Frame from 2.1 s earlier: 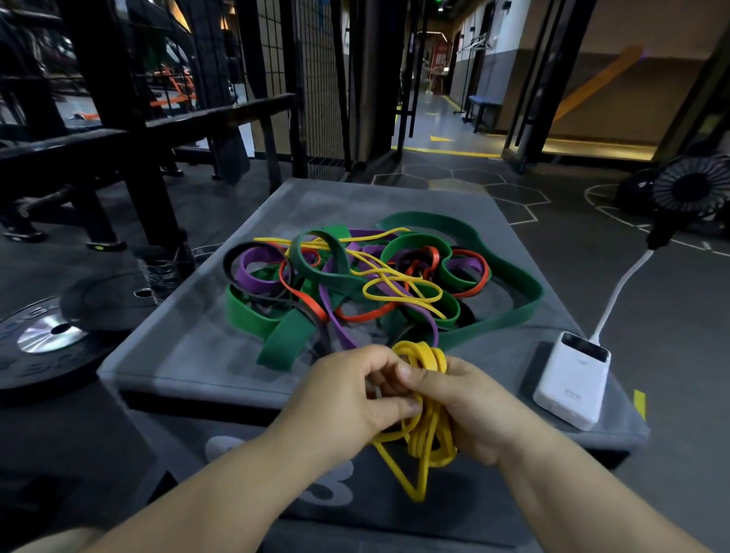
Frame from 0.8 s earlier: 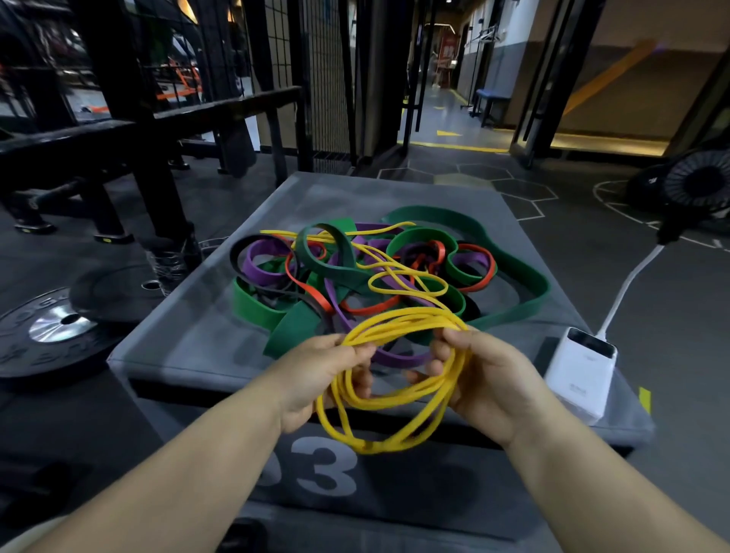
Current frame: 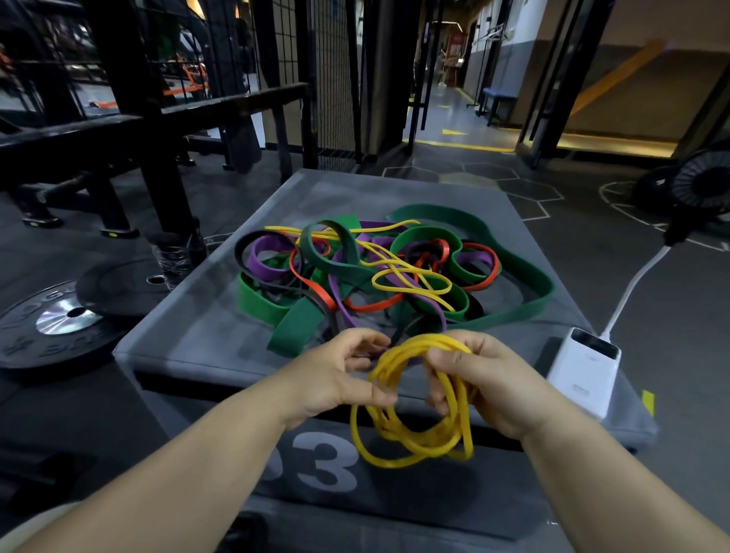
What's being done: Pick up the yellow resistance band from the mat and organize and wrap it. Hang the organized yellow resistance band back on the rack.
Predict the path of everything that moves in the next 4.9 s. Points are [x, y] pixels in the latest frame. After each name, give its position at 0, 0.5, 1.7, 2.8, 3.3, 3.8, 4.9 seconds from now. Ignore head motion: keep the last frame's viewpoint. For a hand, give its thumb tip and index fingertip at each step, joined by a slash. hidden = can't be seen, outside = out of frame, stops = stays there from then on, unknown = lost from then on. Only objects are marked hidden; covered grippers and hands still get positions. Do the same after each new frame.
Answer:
yellow resistance band: [417, 401] [379, 380] outside hidden hidden hidden hidden
left hand: [405, 405]/[396, 340] [386, 345]/[381, 349] outside unknown
right hand: [428, 357]/[428, 373] [408, 398]/[406, 375] outside unknown

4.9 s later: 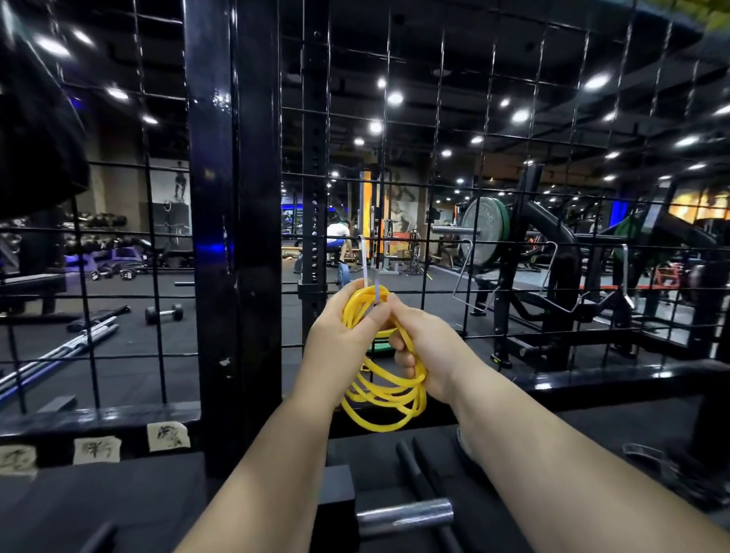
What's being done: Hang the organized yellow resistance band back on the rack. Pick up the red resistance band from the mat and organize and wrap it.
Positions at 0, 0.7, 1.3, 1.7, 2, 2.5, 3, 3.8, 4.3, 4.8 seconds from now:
yellow resistance band: [382, 365] [377, 369] [373, 376] [367, 374] [367, 374] hidden hidden hidden hidden hidden
left hand: [390, 299]/[372, 278] [358, 370]/[361, 389] [364, 415]/[371, 439] [389, 437]/[397, 472] [489, 445]/[496, 480] outside outside outside outside outside
right hand: [387, 292]/[378, 321] [377, 369]/[374, 384] [384, 393]/[385, 431] [406, 404]/[414, 447] [512, 424]/[508, 472] outside outside outside unknown

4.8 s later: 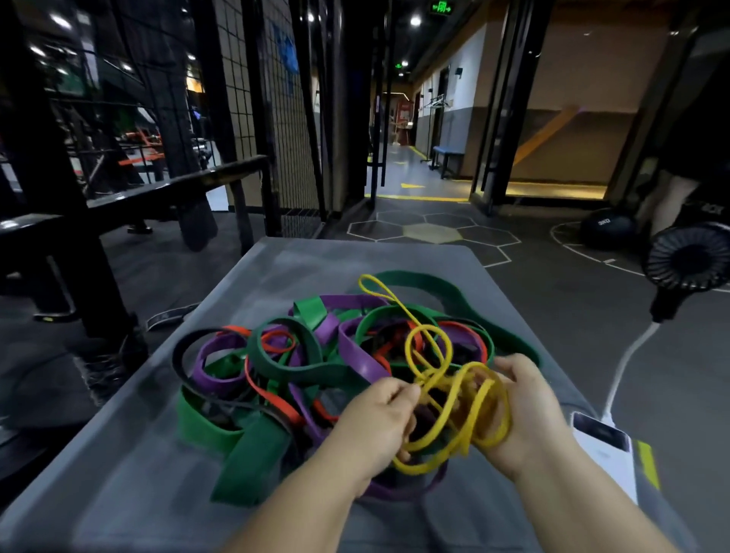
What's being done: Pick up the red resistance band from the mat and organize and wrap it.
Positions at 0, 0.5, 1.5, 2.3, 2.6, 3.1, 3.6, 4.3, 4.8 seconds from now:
knotted yellow resistance band: [447, 399] [421, 422] [423, 428] [458, 393] [472, 355] [476, 429] [461, 400] [453, 423] [435, 399]
red resistance band: [462, 333] [462, 333] [462, 333] [462, 333] [462, 333] [462, 333] [462, 333] [462, 333] [448, 362]
green resistance band: [397, 323] [397, 323] [397, 323] [397, 323] [397, 323] [397, 323] [397, 323] [460, 358] [433, 322]
purple resistance band: [459, 340] [459, 340] [459, 340] [459, 340] hidden hidden hidden hidden [511, 340]
left hand: [415, 383]/[423, 402] [411, 371]/[446, 406] [423, 378]/[421, 374] [415, 313]/[447, 362] [465, 303]/[474, 315] [497, 397]/[472, 403] [456, 318]/[429, 319] [446, 388]/[438, 357] [436, 345]/[427, 313]
right hand: [478, 361]/[469, 377] [440, 371]/[430, 381] [469, 361]/[468, 373] [506, 323]/[517, 346] [518, 333]/[507, 344] [457, 349]/[468, 359] [494, 347]/[483, 363] [527, 345]/[519, 361] [537, 338]/[525, 349]

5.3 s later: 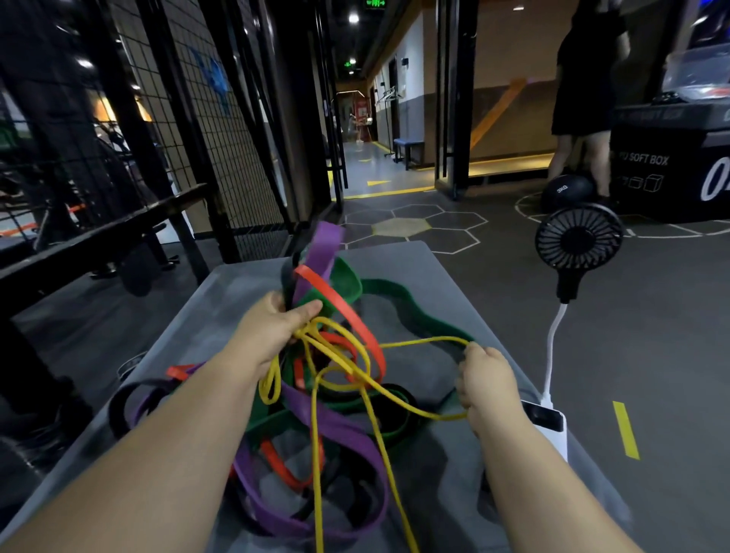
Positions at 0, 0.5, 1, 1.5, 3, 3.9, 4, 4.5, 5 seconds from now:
knotted yellow resistance band: [348, 371] [365, 373] [382, 437] [386, 510] [340, 450] outside outside [301, 444] [374, 482]
red resistance band: [348, 319] [412, 387] [412, 387] [414, 395] [411, 367] [294, 552] stops
green resistance band: [334, 291] [367, 361] stops
purple resistance band: [322, 251] [329, 343] stops
left hand: [319, 305]/[312, 301] [343, 292]/[329, 291] [369, 399]/[370, 384] [386, 489]/[369, 464] [303, 410]/[301, 438] outside/[309, 525] [314, 538]/[325, 488] [262, 453]/[279, 483] [336, 531]/[334, 543]
right hand: [472, 349]/[465, 357] [481, 310]/[497, 327] [535, 290]/[524, 307] [439, 382]/[458, 399] [429, 351]/[435, 369] [380, 410]/[336, 471] [347, 438]/[306, 488] [278, 514]/outside [407, 350]/[362, 362]

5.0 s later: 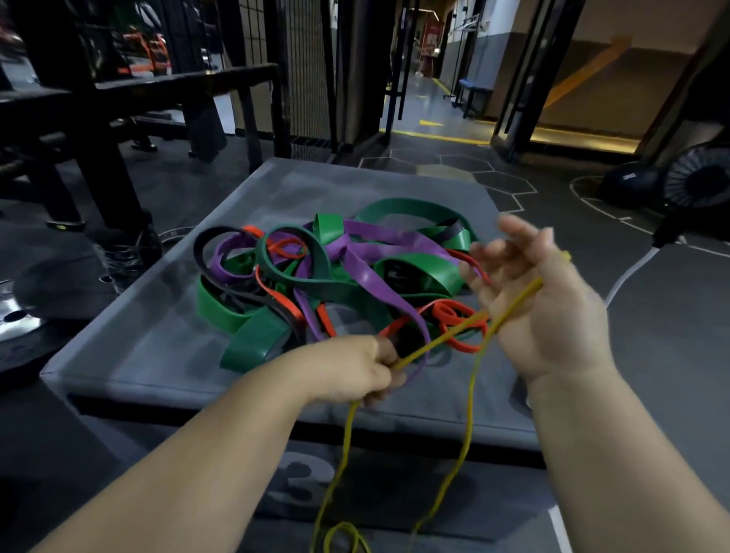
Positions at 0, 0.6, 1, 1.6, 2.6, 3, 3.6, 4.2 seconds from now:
knotted yellow resistance band: [462, 336] [424, 352] [464, 292] [448, 384] [397, 452] [398, 426] [440, 404] [495, 371]
left hand: [405, 373]/[403, 381] [418, 319]/[403, 310] [382, 312]/[378, 327] [423, 342]/[421, 338] [411, 302]/[401, 334] [371, 271]/[384, 295] [423, 341]/[432, 368] [431, 393]/[428, 425]
right hand: [532, 229]/[493, 225] [427, 318]/[423, 347] [491, 310]/[484, 340] [444, 293]/[409, 361] [438, 316]/[452, 366] [431, 331]/[455, 384] [508, 253]/[525, 313] [592, 215]/[569, 217]

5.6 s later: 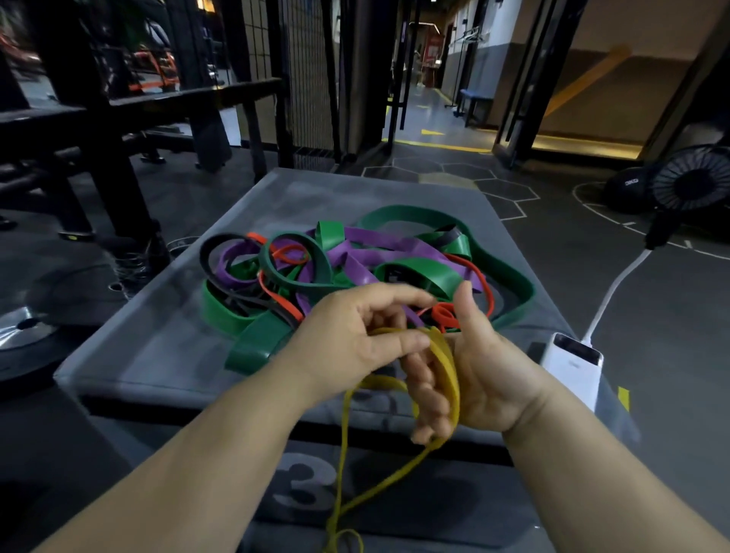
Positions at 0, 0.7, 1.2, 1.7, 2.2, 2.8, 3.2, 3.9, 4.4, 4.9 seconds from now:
knotted yellow resistance band: [428, 393] [401, 426] [413, 378] [444, 370] [491, 343] [453, 356] [425, 396] [415, 406] [434, 362] [428, 384]
left hand: [431, 339]/[441, 310] [419, 332]/[419, 353] [374, 281]/[383, 304] [421, 334]/[448, 398] [400, 381]/[402, 395] [395, 362]/[385, 349] [419, 328]/[425, 325] [420, 310]/[410, 336] [407, 318]/[397, 340] [407, 313]/[410, 336]
right hand: [460, 280]/[424, 382] [416, 309]/[441, 362] [464, 319]/[442, 334] [498, 249]/[472, 222] [588, 218]/[585, 186] [435, 284]/[419, 261] [432, 287]/[397, 374] [425, 295]/[432, 349] [466, 276]/[429, 288] [455, 272]/[462, 315]

